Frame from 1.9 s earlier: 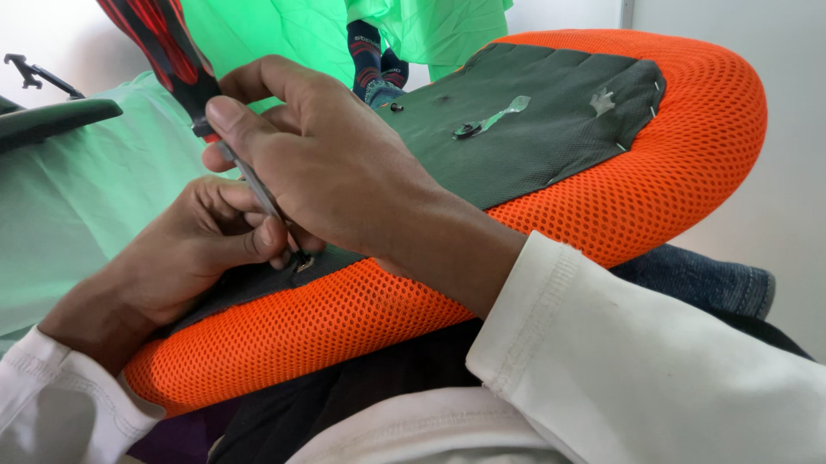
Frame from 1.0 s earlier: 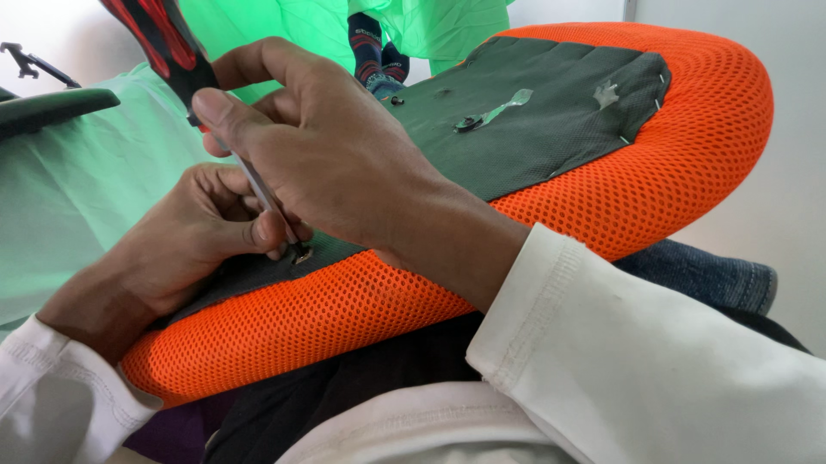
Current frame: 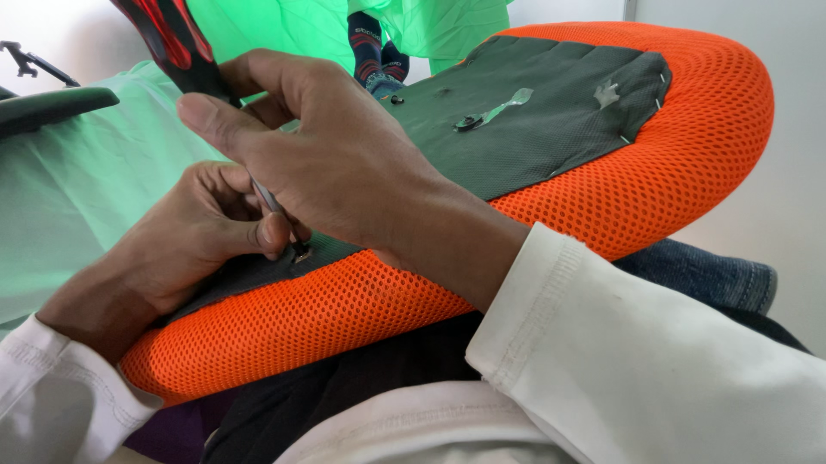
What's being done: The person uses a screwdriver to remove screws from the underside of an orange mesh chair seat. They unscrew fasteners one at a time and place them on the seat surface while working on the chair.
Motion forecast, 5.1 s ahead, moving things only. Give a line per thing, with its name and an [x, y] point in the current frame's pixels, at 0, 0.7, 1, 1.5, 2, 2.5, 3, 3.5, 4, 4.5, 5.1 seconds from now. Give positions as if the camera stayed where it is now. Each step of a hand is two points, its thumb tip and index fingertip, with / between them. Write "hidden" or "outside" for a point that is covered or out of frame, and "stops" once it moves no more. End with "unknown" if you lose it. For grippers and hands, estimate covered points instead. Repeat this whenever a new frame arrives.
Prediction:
red and black screwdriver: [209, 88] [205, 86] [219, 89] [208, 84] [218, 86] [225, 85] [194, 82] [245, 84] [259, 80] [223, 78] [222, 82]
left hand: [290, 229]/[291, 223] [289, 226]/[308, 226] [296, 231]/[293, 225] [291, 226]/[290, 220] [290, 226]/[296, 218] [288, 227]/[301, 212] [292, 235]/[293, 222] [298, 231]/[298, 229] [297, 221]/[302, 220] stops
right hand: [191, 103]/[205, 100] [199, 96]/[217, 92] [191, 110]/[213, 105] [192, 104]/[213, 101] [191, 107]/[209, 100] [194, 99]/[214, 112] [180, 90]/[199, 86] [201, 86]/[226, 118] [212, 81]/[240, 115] [198, 92]/[217, 119] [193, 99]/[215, 115]

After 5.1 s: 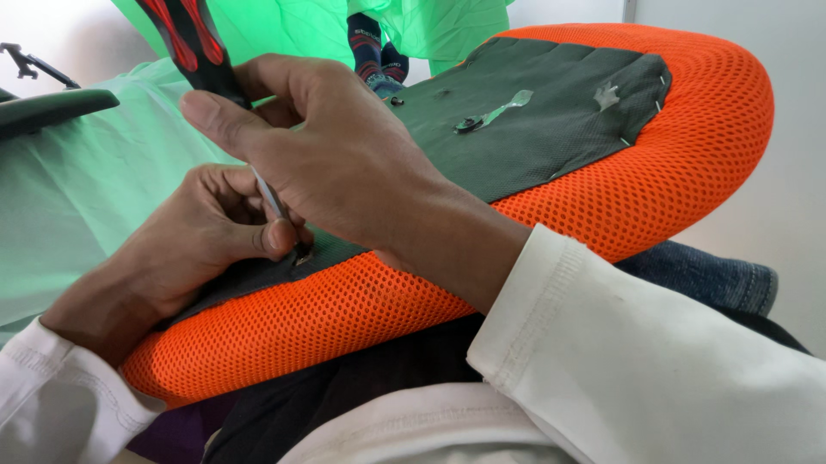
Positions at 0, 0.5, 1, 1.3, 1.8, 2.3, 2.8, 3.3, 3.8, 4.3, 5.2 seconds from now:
red and black screwdriver: [221, 85] [214, 88] [221, 87] [216, 81] [210, 79] [221, 89] [213, 87] [197, 93] [218, 87] [217, 88] [216, 101]
left hand: [293, 233]/[300, 222] [293, 233]/[297, 225] [295, 230]/[293, 225] [286, 227]/[293, 222] [291, 228]/[279, 223] [294, 231]/[297, 225] [293, 231]/[302, 222] [283, 227]/[293, 218] [289, 222]/[288, 222] [296, 226]/[285, 223] [294, 240]/[287, 231]
right hand: [192, 102]/[214, 118] [193, 108]/[211, 116] [203, 112]/[217, 111] [196, 101]/[212, 98] [195, 98]/[224, 93] [191, 103]/[208, 103] [197, 103]/[213, 112] [187, 112]/[211, 102] [185, 107]/[206, 106] [187, 99]/[215, 88] [238, 95]/[239, 94]

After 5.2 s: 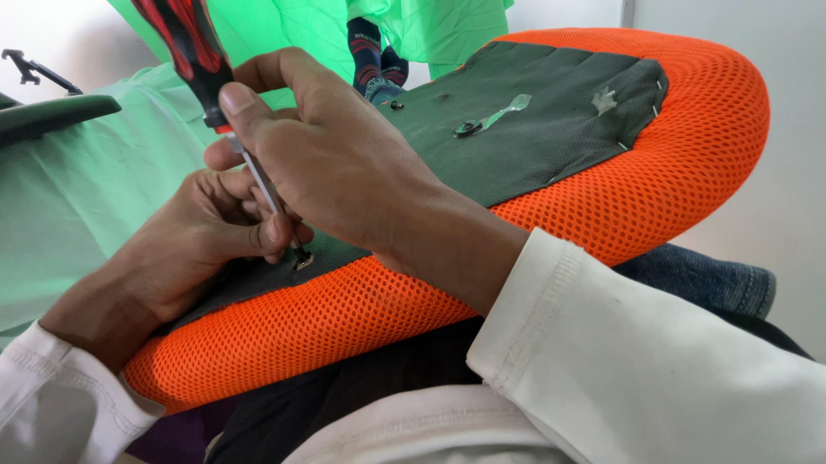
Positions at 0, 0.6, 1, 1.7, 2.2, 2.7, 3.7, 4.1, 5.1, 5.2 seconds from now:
red and black screwdriver: [214, 101] [198, 87] [196, 91] [209, 89] [194, 100] [207, 94] [205, 86] [197, 93] [228, 79] [232, 90]
left hand: [293, 239]/[286, 231] [286, 231]/[292, 220] [288, 231]/[288, 226] [291, 232]/[286, 230] [285, 224]/[295, 203] [286, 231]/[297, 222] [288, 226]/[292, 221] [287, 226]/[291, 220] [285, 217]/[288, 227] [290, 223]/[285, 227]
right hand: [236, 95]/[238, 93] [189, 105]/[198, 115] [183, 115]/[204, 112] [182, 111]/[202, 115] [193, 121]/[204, 118] [191, 123]/[209, 118] [189, 104]/[202, 105] [179, 118]/[213, 107] [220, 82]/[227, 85] [186, 109]/[213, 125]

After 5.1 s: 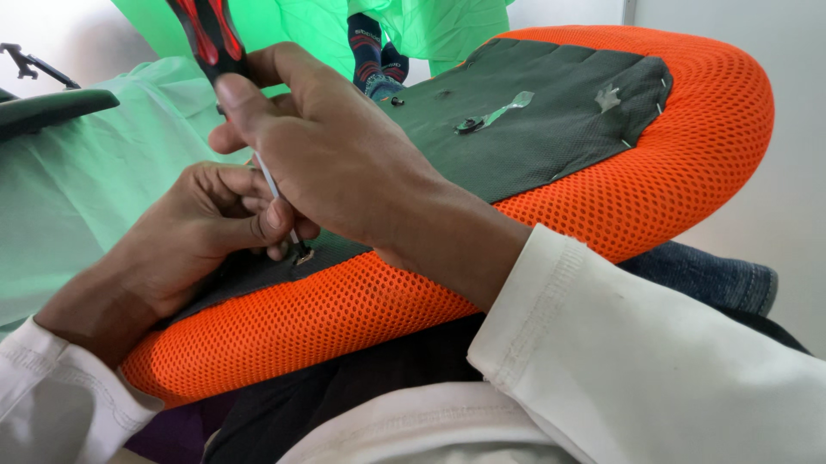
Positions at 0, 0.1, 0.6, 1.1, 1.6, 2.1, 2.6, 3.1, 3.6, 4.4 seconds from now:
red and black screwdriver: [230, 77] [234, 89] [195, 93] [211, 72] [198, 71] [223, 88] [249, 90] [208, 83] [205, 90] [241, 77]
left hand: [286, 216]/[290, 226] [291, 223]/[286, 226] [286, 227]/[294, 220] [286, 215]/[302, 222] [285, 221]/[303, 223] [290, 222]/[307, 225] [295, 223]/[305, 224] [287, 224]/[295, 216] [297, 230]/[295, 231] [288, 220]/[303, 221]
right hand: [222, 80]/[229, 83] [189, 108]/[216, 124] [169, 72]/[179, 96] [208, 87]/[225, 107] [205, 107]/[229, 111] [195, 112]/[220, 118] [197, 100]/[228, 124] [194, 105]/[208, 104] [172, 109]/[208, 89] [233, 87]/[244, 96]

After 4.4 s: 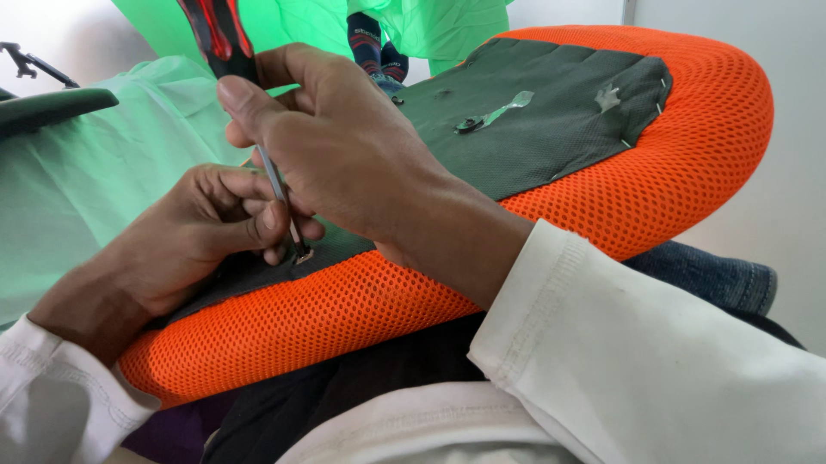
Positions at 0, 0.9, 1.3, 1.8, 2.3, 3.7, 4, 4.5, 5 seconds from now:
red and black screwdriver: [239, 75] [224, 76] [239, 75] [236, 78] [221, 81] [240, 66] [232, 75] [214, 94] [223, 92]
left hand: [286, 218]/[302, 219] [294, 226]/[300, 218] [295, 220]/[301, 221] [293, 221]/[288, 220] [293, 227]/[289, 223] [292, 223]/[286, 226] [289, 210]/[303, 211] [283, 217]/[290, 213] [286, 219]/[307, 209]
right hand: [231, 83]/[242, 94] [216, 86]/[226, 82] [208, 82]/[225, 84] [196, 94]/[220, 105] [187, 101]/[198, 112] [222, 77]/[231, 122] [223, 76]/[220, 66] [212, 77]/[208, 88] [224, 67]/[221, 54]

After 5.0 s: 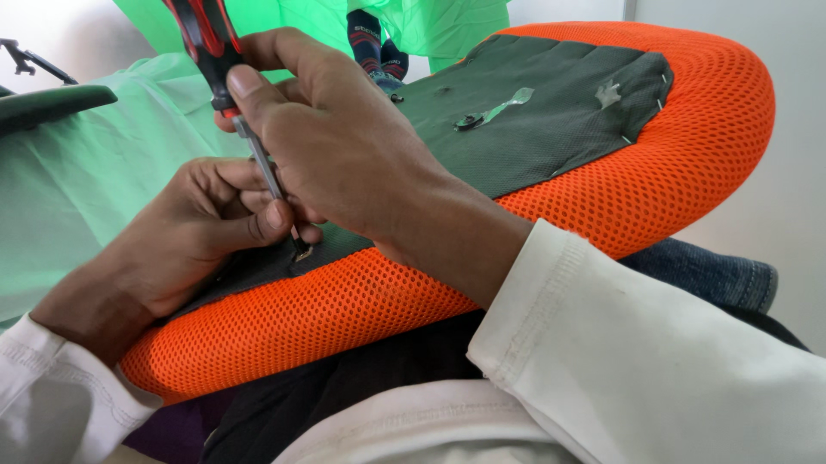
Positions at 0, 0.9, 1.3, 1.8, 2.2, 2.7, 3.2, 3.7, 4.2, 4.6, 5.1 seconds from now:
red and black screwdriver: [223, 90] [257, 80] [259, 85] [252, 73] [242, 72] [220, 87] [225, 87] [240, 75] [233, 86] stops
left hand: [287, 218]/[308, 208] [295, 220]/[302, 205] [298, 227]/[306, 212] [295, 223]/[309, 210] [286, 212]/[306, 200] [288, 218]/[302, 202] [289, 210]/[298, 201] [292, 218]/[298, 209] [296, 227]/[292, 218] [287, 213]/[303, 203] [290, 210]/[298, 199]
right hand: [224, 65]/[221, 52] [214, 94]/[245, 117] [222, 98]/[250, 117] [236, 74]/[238, 83] [244, 77]/[240, 74] [229, 77]/[222, 75] [225, 66]/[219, 65] [220, 82]/[224, 82] [218, 72]/[215, 87] [241, 60]/[225, 83] [236, 62]/[217, 89]

